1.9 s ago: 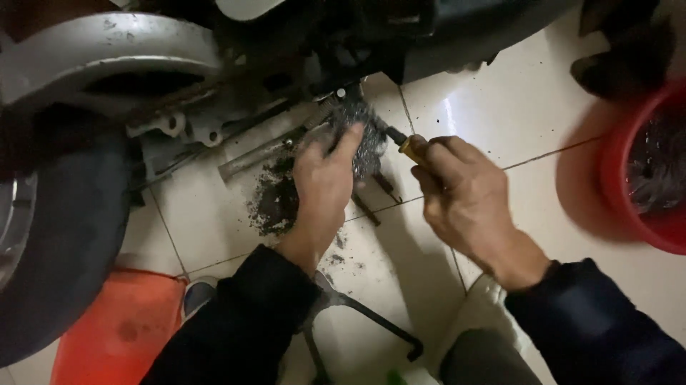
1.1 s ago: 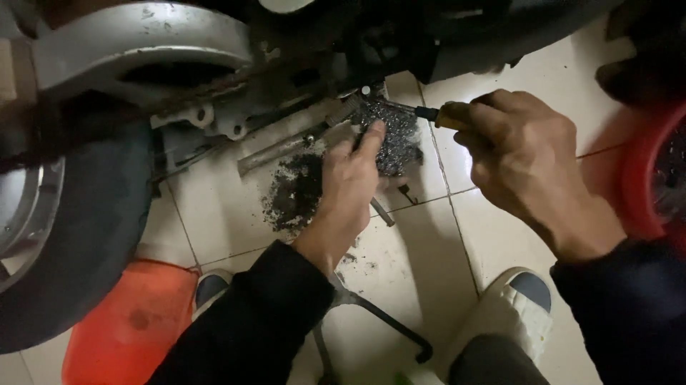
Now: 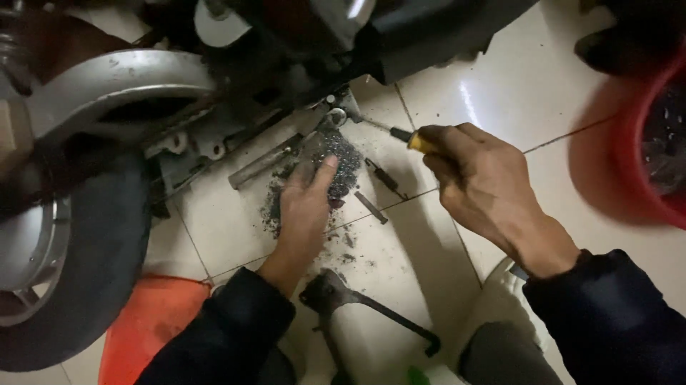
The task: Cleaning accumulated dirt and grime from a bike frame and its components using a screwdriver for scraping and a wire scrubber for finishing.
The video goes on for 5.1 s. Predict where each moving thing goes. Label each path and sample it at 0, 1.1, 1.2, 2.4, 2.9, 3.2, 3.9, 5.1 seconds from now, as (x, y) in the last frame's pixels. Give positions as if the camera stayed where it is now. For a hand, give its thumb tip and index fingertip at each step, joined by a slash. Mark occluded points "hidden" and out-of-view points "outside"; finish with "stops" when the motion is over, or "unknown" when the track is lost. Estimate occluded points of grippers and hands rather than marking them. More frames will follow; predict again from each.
yellow-handled screwdriver: (413, 140) (435, 183) (431, 179) (376, 196) (388, 228) (400, 235) (387, 234) (401, 256)
steel wire scrubber: (334, 166) (372, 262) (371, 261) (348, 277) stops
side kickstand: (279, 156) (279, 156) (279, 156) (280, 153) (308, 159) (317, 160) (331, 165) (342, 178)
hooked metal spring: (386, 179) (386, 179) (386, 179) hidden (372, 219) (373, 223) hidden hidden
metal pivot pin: (371, 207) (371, 207) (371, 207) hidden (376, 234) (372, 236) hidden hidden
left hand: (332, 157)/(317, 156) (392, 279)/(377, 259) (380, 272)/(367, 258) (268, 184)/(246, 165) (289, 194)/(280, 186) (306, 202)/(298, 195) (333, 212)/(325, 205) (384, 244)/(372, 221)
right hand: (432, 159)/(421, 132) (436, 198)/(449, 181) (434, 197)/(443, 176) (373, 222)/(390, 192) (390, 250)/(389, 225) (392, 252)/(397, 236) (388, 259)/(395, 241) (397, 268)/(407, 286)

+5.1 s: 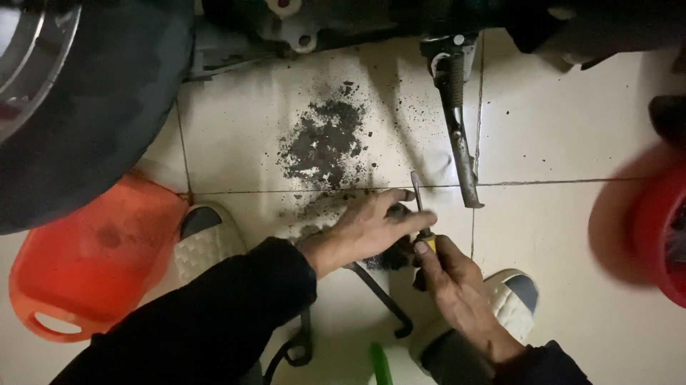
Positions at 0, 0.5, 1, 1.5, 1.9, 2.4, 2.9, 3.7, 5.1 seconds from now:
yellow-handled screwdriver: (426, 235) (436, 204) (440, 227) (459, 191) (457, 172) (452, 125) (460, 142) (449, 127) (448, 130)
steel wire scrubber: (391, 252) (391, 252) (391, 263) (385, 129) (389, 88) (400, 75) (410, 79) (417, 67) (401, 75)
left hand: (433, 217)/(403, 191) (400, 236)/(396, 205) (392, 281)/(387, 250) (389, 124)/(396, 98) (413, 94)/(355, 62) (421, 78)/(402, 52) (418, 77)/(390, 58) (433, 57)/(376, 51) (412, 59)/(367, 50)
right hand: (419, 245)/(420, 266) (428, 214)/(418, 221) (439, 238)/(431, 252) (450, 214)/(466, 182) (451, 191)/(464, 164) (450, 128)/(452, 126) (456, 161)/(470, 135) (443, 140)/(448, 127) (445, 144)/(452, 121)

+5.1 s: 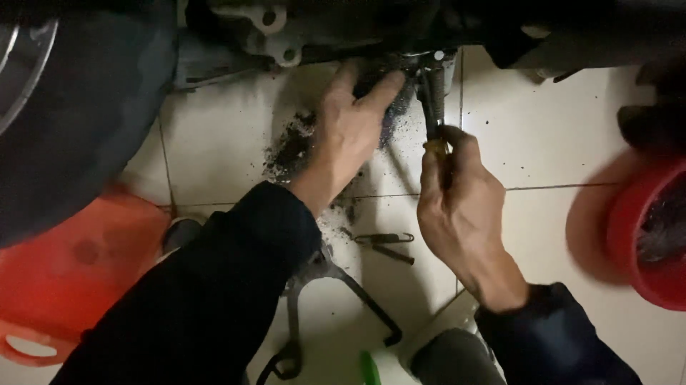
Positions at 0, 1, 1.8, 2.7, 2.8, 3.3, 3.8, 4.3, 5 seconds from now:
yellow-handled screwdriver: (434, 140) (441, 173) (436, 197) (434, 228) (431, 228) (434, 235) (481, 203) (494, 187) (485, 169)
steel wire scrubber: (388, 90) (398, 106) (407, 107) (413, 131) (415, 136) (421, 133) (420, 131) (418, 127) (419, 121)
left hand: (398, 72)/(354, 61) (416, 101)/(390, 82) (423, 95)/(401, 85) (420, 111)/(410, 107) (426, 122)/(412, 110) (427, 140)/(429, 124) (433, 133)/(429, 115) (433, 137)/(417, 96) (436, 128)/(414, 94)
right hand: (432, 154)/(438, 131) (438, 188)/(448, 156) (435, 213)/(447, 180) (434, 238)/(439, 218) (433, 239)/(434, 219) (436, 248)/(437, 229) (479, 226)/(490, 193) (495, 209)/(493, 181) (508, 195)/(477, 170)

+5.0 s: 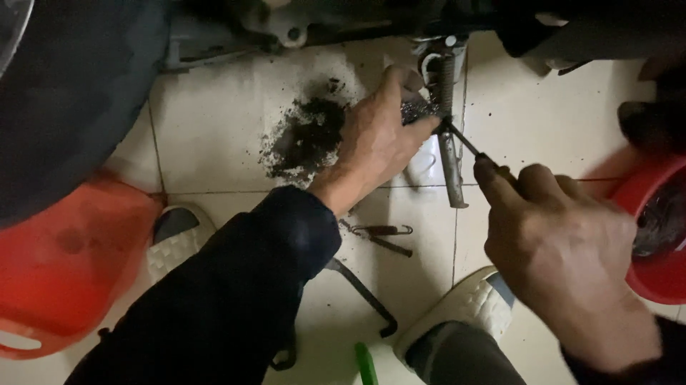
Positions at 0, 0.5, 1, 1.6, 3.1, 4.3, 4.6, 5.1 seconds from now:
yellow-handled screwdriver: (488, 163) (500, 155) (495, 163) (512, 163) (496, 199) (512, 227) stops
steel wire scrubber: (420, 111) (415, 114) (434, 116) (426, 122) (412, 168) (424, 157) (421, 184) (467, 147)
left hand: (438, 119)/(416, 84) (428, 120)/(415, 94) (421, 130)/(432, 93) (434, 122)/(413, 93) (430, 164)/(424, 154) (448, 148)/(424, 142) (441, 179)/(427, 166) (437, 166)/(430, 157)
right hand: (510, 189)/(480, 163) (508, 180)/(497, 149) (514, 180)/(490, 158) (525, 195)/(524, 162) (499, 230)/(497, 198) (454, 142)/(458, 132) (448, 169)/(454, 162) (441, 157)/(460, 119)

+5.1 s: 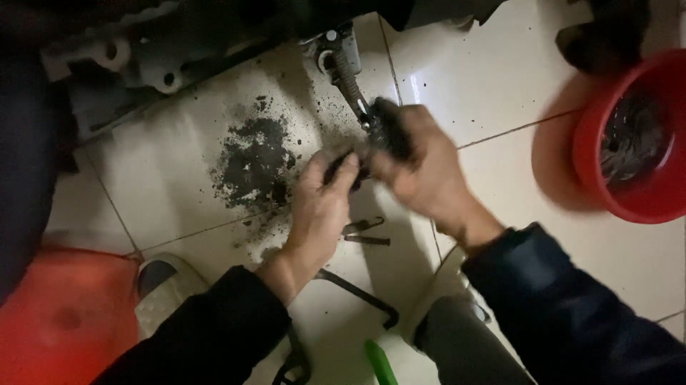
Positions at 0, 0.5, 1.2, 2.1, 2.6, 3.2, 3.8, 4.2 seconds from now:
steel wire scrubber: (388, 130) (393, 153) (399, 121) (401, 133) (398, 164) (330, 153) (346, 128) (339, 125)
left hand: (361, 158)/(360, 149) (343, 165)/(346, 161) (344, 122)/(342, 106) (344, 134)/(343, 122) (342, 150)/(347, 145) (336, 138)/(327, 118) (362, 138)/(345, 103) (344, 135)/(342, 106)
right hand: (362, 148)/(377, 103) (386, 175)/(381, 151) (401, 124)/(375, 96) (393, 122)/(370, 117) (376, 161)/(372, 148) (357, 170)/(372, 139) (360, 115)/(363, 109) (362, 110)/(368, 112)

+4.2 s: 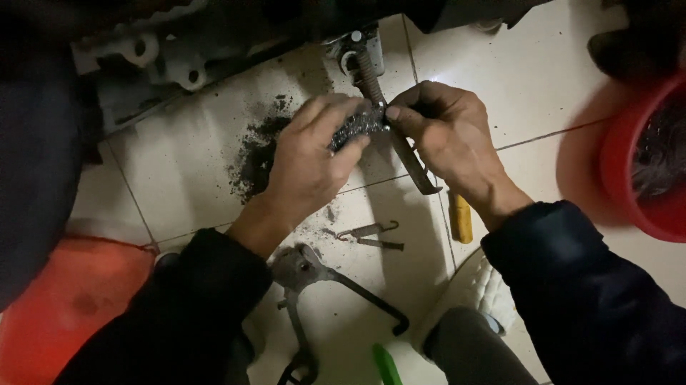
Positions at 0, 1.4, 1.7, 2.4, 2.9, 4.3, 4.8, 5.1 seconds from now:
steel wire scrubber: (359, 126) (363, 124) (360, 122) (352, 134) (358, 120) (362, 111) (349, 129) (358, 109)
left hand: (364, 137)/(363, 108) (372, 134)/(358, 101) (379, 128)/(359, 99) (363, 134)/(347, 111) (371, 120)/(351, 97) (376, 114)/(371, 104) (359, 136)/(353, 110) (369, 104)/(355, 97)
right hand: (383, 112)/(388, 114) (391, 116)/(388, 113) (385, 109)/(390, 115) (400, 118)/(398, 117) (396, 117)/(399, 114) (404, 122)/(402, 124) (443, 138)/(444, 137) (432, 147)/(431, 148)

